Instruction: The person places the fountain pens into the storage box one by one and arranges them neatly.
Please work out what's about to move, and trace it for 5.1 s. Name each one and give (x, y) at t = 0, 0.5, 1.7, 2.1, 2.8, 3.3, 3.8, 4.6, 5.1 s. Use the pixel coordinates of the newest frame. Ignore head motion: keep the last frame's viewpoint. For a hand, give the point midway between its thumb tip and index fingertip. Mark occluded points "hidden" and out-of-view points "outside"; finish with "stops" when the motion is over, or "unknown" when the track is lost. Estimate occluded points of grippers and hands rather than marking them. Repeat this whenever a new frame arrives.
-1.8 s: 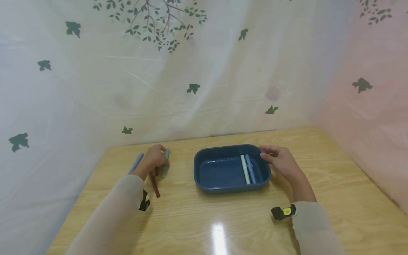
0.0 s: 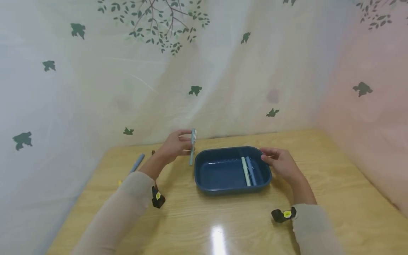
gray-green fountain pen: (193, 147) (201, 149) (222, 161) (228, 165) (233, 168) (234, 171) (238, 171) stops
left hand: (193, 138) (201, 140) (223, 151) (228, 155) (232, 161) (234, 165) (238, 166) stops

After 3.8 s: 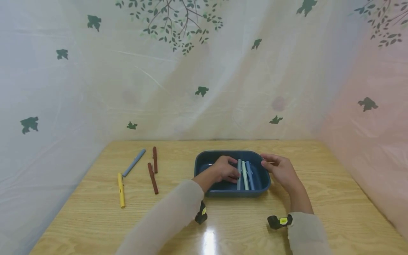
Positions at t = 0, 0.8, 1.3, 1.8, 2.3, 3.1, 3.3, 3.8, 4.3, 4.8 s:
left hand: (239, 170) (241, 171) (240, 171) (238, 165) (228, 156) (180, 143) (171, 143) (151, 145) (140, 151) (138, 156)

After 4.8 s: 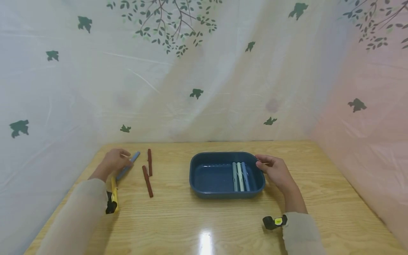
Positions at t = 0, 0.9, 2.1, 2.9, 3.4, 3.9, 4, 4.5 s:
light blue fountain pen: (128, 166) (128, 167) (127, 164) (136, 154) (149, 151) (160, 152) (163, 152) (175, 152)
left hand: (132, 159) (132, 162) (132, 157) (141, 148) (153, 145) (164, 145) (165, 146) (177, 145)

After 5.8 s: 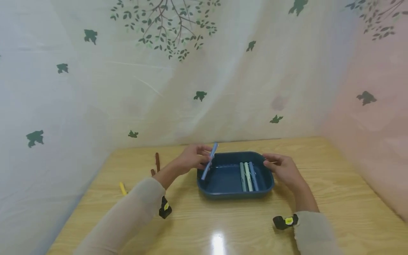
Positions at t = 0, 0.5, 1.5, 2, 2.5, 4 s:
light blue fountain pen: (210, 161) (216, 166) (230, 174) (231, 177) (234, 178) (238, 178)
left hand: (212, 155) (219, 158) (231, 167) (233, 171) (236, 173) (237, 171)

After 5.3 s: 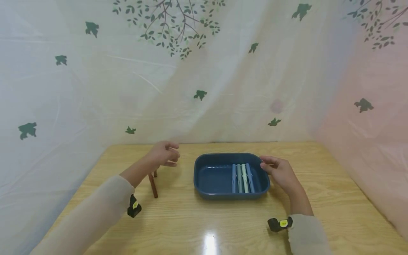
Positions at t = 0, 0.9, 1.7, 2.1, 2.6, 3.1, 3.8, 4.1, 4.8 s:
yellow fountain pen: (122, 194) (122, 194) (122, 194) (120, 200) (120, 202) (122, 195) (129, 182) (131, 178) (142, 176)
left hand: (180, 152) (144, 163) (119, 179) (117, 187) (123, 187) (126, 183) (130, 170) (132, 166) (143, 163)

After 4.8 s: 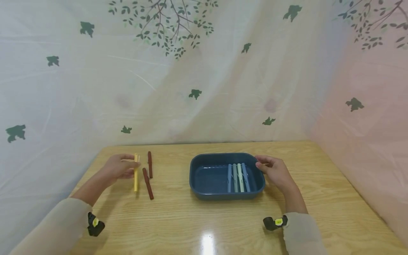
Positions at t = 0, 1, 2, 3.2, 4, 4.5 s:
yellow fountain pen: (136, 173) (155, 161) (180, 155) (204, 162) (218, 173) (220, 176)
left hand: (139, 161) (160, 148) (185, 144) (209, 151) (223, 164) (225, 169)

